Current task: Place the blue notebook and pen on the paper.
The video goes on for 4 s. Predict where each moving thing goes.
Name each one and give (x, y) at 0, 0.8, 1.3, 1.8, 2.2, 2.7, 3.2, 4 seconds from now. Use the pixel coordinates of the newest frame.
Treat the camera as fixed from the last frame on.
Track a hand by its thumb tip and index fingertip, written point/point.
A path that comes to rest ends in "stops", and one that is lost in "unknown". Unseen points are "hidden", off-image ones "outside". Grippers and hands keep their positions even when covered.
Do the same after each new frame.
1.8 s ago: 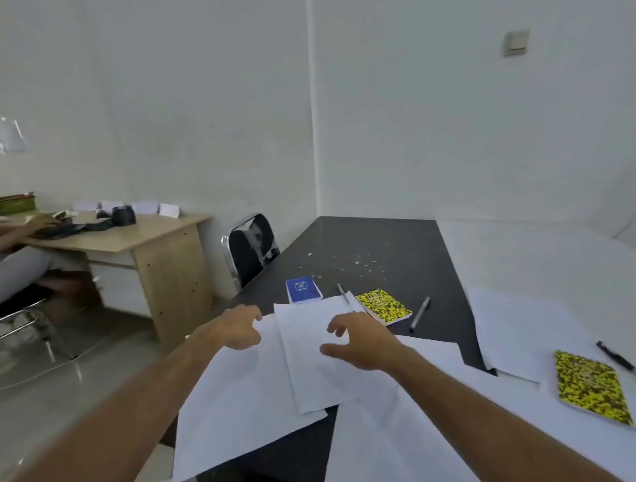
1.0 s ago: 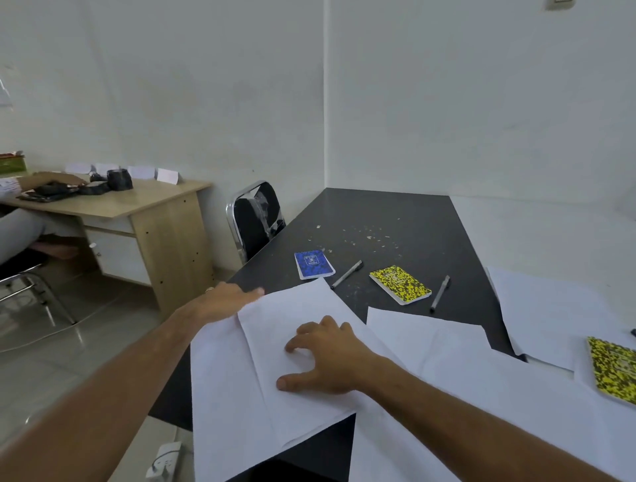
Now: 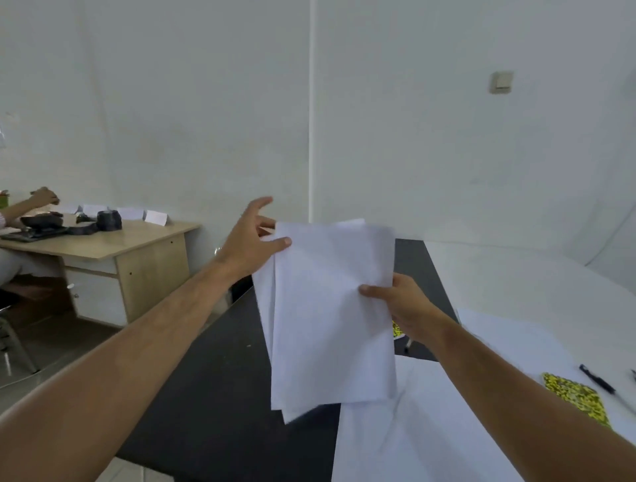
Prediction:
white paper sheets: (328, 316) (363, 291) (388, 344) (390, 358) (360, 371) (333, 373) (324, 376) (288, 389)
blue notebook: hidden hidden (303, 304) (299, 307) (291, 319) (293, 330) (286, 325) (273, 331)
left hand: (291, 241)/(273, 203) (321, 298)/(328, 280) (306, 320)/(300, 303) (314, 313)/(295, 301) (304, 296)/(277, 317) (299, 311)/(290, 320) (285, 325)/(277, 309) (273, 321)/(273, 306)
right hand: (359, 292)/(359, 284) (399, 306)/(394, 284) (418, 322)/(417, 318) (417, 334)/(413, 330) (388, 341)/(389, 344) (364, 346)/(364, 343) (356, 345)/(352, 349) (333, 311)/(335, 310)

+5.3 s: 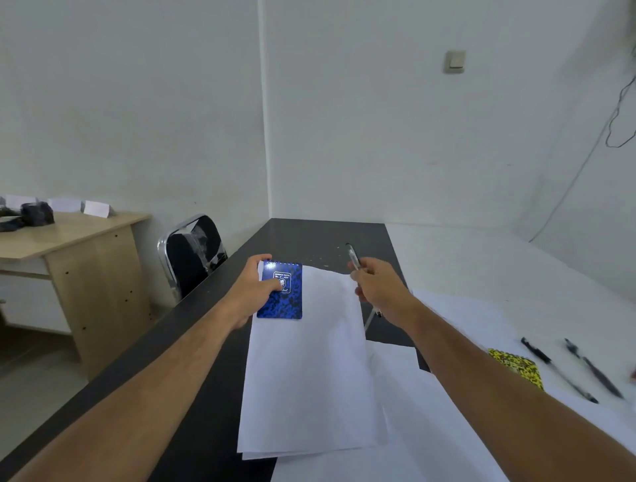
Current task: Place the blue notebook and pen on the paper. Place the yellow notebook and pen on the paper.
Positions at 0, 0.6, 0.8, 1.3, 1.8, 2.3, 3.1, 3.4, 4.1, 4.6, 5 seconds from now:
white paper sheets: (308, 363) (327, 356) (330, 356) (333, 356) (242, 395) (206, 420) (168, 394) stops
blue notebook: (281, 290) (305, 279) (311, 280) (305, 272) (226, 315) (199, 349) stops
clear pen with black tip: (355, 261) (355, 267) (350, 265) (336, 282) (230, 346) stops
white paper sheets: (422, 417) (422, 417) (422, 417) (422, 417) (422, 417) (422, 417) (388, 459) (382, 449) (357, 417) (363, 414) (356, 381)
left hand: (282, 284)/(274, 259) (303, 270)/(299, 238) (308, 271)/(305, 237) (300, 266)/(294, 234) (227, 312)/(226, 305) (204, 337)/(193, 318) (341, 371)/(320, 352) (331, 359)/(329, 343) (322, 354)/(324, 351) (320, 353)/(326, 349) (312, 339)/(315, 340)
right hand: (356, 270)/(350, 272) (353, 261)/(352, 259) (351, 264)/(350, 257) (334, 282)/(342, 274) (305, 324)/(308, 324) (269, 347)/(283, 338) (381, 383)/(394, 365) (370, 353)/(375, 351) (353, 310)/(359, 306) (345, 304)/(362, 311) (362, 289)/(354, 298)

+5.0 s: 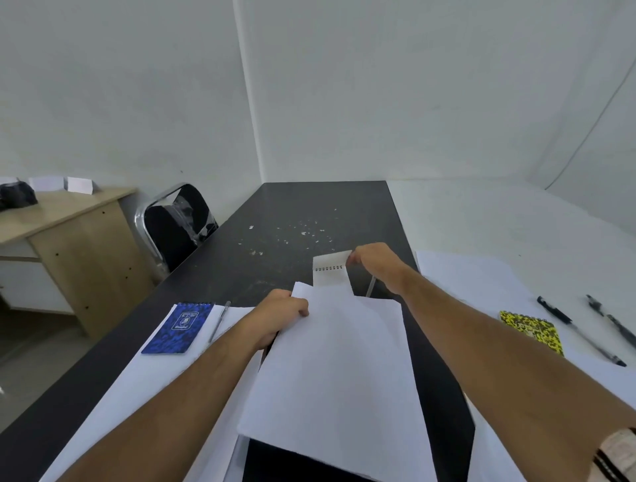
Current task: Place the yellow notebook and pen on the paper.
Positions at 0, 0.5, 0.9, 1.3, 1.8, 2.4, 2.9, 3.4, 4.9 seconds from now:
white paper sheets: (340, 378) (350, 345) (342, 354) (347, 342) (351, 341) (345, 350) (324, 364) (326, 365) (372, 361)
yellow patterned notebook: (332, 271) (333, 283) (330, 288) (337, 272) (336, 256) (305, 279) (294, 292) (295, 291) (333, 274)
clear pen with black tip: (371, 286) hidden hidden hidden hidden hidden hidden (390, 274) (364, 254)
left hand: (304, 313)/(308, 314) (302, 289)/(300, 292) (300, 277)/(301, 285) (310, 257)/(319, 261) (325, 235)/(315, 231) (293, 272)/(299, 271) (284, 287)/(293, 288) (286, 281)/(286, 276) (319, 258)/(315, 242)
right hand: (359, 255)/(351, 265) (360, 261)/(344, 271) (330, 281)/(332, 269) (341, 262)/(339, 246) (342, 243)/(338, 224) (369, 269)/(366, 274) (374, 270)/(373, 273) (390, 277)/(388, 272) (358, 255)/(368, 250)

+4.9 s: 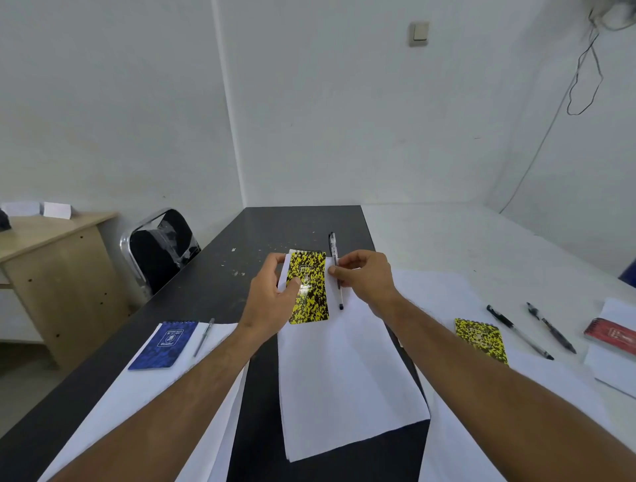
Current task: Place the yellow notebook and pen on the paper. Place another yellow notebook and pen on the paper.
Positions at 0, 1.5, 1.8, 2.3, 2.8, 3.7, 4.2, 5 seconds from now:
white paper sheets: (343, 363) (346, 362) (347, 363) (348, 367) (347, 366) (334, 409) (319, 410) (319, 410)
yellow patterned notebook: (308, 287) (314, 284) (314, 286) (313, 288) (311, 283) (302, 338) (292, 338) (292, 338)
clear pen with black tip: (336, 270) (338, 271) (339, 276) (339, 275) (339, 287) (372, 339) stops
white paper sheets: (452, 323) (452, 323) (452, 323) (452, 323) (452, 323) (452, 323) (452, 323) (541, 409)
yellow patterned notebook: (482, 339) (482, 339) (482, 339) (482, 339) (482, 339) (482, 339) (490, 350) (512, 335)
left hand: (296, 274)/(293, 260) (304, 271)/(300, 258) (302, 273)/(299, 263) (301, 276)/(298, 264) (298, 270)/(294, 260) (293, 332)/(294, 336) (437, 343)/(418, 332) (437, 333)/(427, 334)
right hand: (331, 271)/(339, 267) (332, 273)/(341, 269) (334, 277)/(343, 273) (334, 274)/(341, 271) (333, 287)/(341, 284) (361, 321)/(373, 323) (459, 339)/(467, 315) (498, 311)/(492, 300)

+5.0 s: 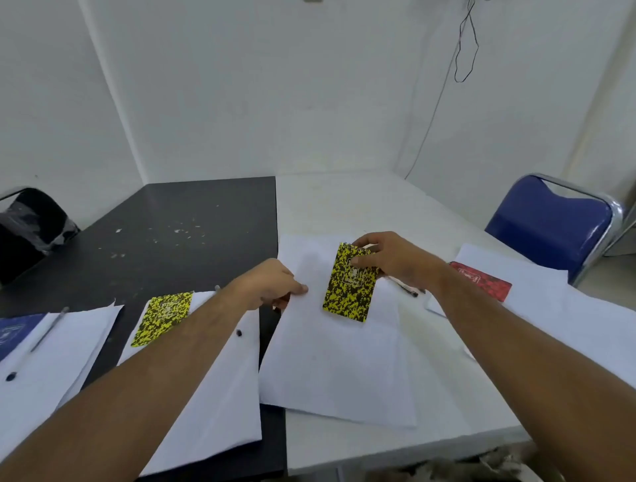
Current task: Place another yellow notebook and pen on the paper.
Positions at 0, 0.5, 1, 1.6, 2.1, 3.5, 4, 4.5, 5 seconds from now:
white paper sheets: (336, 343) (315, 287) (321, 290) (321, 326) (315, 343) (333, 331) (337, 338) (364, 328) (385, 356)
yellow patterned notebook: (351, 282) (324, 250) (323, 248) (312, 254) (332, 253) (343, 245) (330, 249) (316, 254) (326, 289)
left hand: (303, 290)/(288, 292) (293, 256)/(276, 253) (296, 250)/(298, 248) (292, 254)/(311, 263) (298, 273)/(307, 280) (322, 252)/(326, 260) (320, 264)/(323, 264) (309, 275)/(312, 265) (322, 298)/(309, 297)
right hand: (354, 263)/(353, 254) (325, 243)/(324, 237) (325, 239)/(322, 233) (315, 238)/(317, 232) (333, 243)/(333, 242) (339, 252)/(343, 244) (345, 249)/(357, 237) (367, 260)/(367, 261) (373, 285)/(379, 281)

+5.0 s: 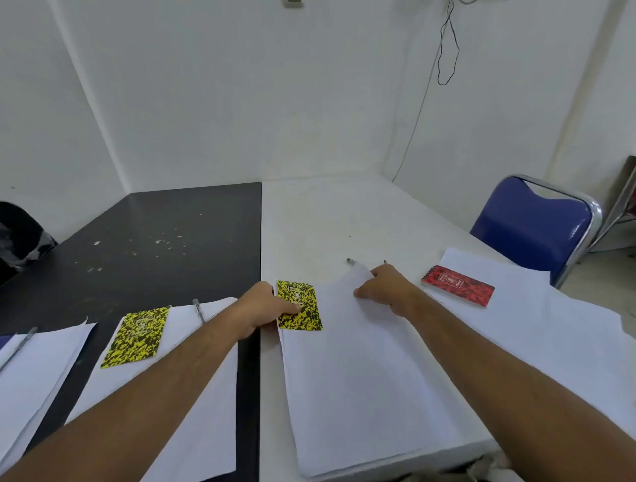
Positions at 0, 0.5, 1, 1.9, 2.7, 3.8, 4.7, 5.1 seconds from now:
white paper sheets: (363, 373) (361, 391) (363, 389) (363, 389) (363, 389) (363, 389) (369, 387) (360, 390)
yellow patterned notebook: (298, 305) (305, 320) (305, 320) (305, 320) (305, 320) (305, 320) (305, 320) (297, 325)
dark gray pen: (393, 279) (393, 279) (393, 275) (354, 264) (357, 296) (335, 301) (342, 311) (342, 311)
left hand: (303, 310)/(291, 310) (307, 312)/(283, 296) (328, 314)/(315, 290) (348, 259)/(346, 250) (327, 301)/(323, 295) (323, 299)/(322, 295) (309, 270)/(319, 268) (304, 317)/(293, 299)
right hand: (356, 295)/(363, 290) (364, 298)/(377, 296) (404, 280)/(403, 279) (343, 262)/(344, 269) (352, 301)/(356, 290) (337, 297)/(339, 302) (373, 297)/(388, 285) (373, 298)/(382, 286)

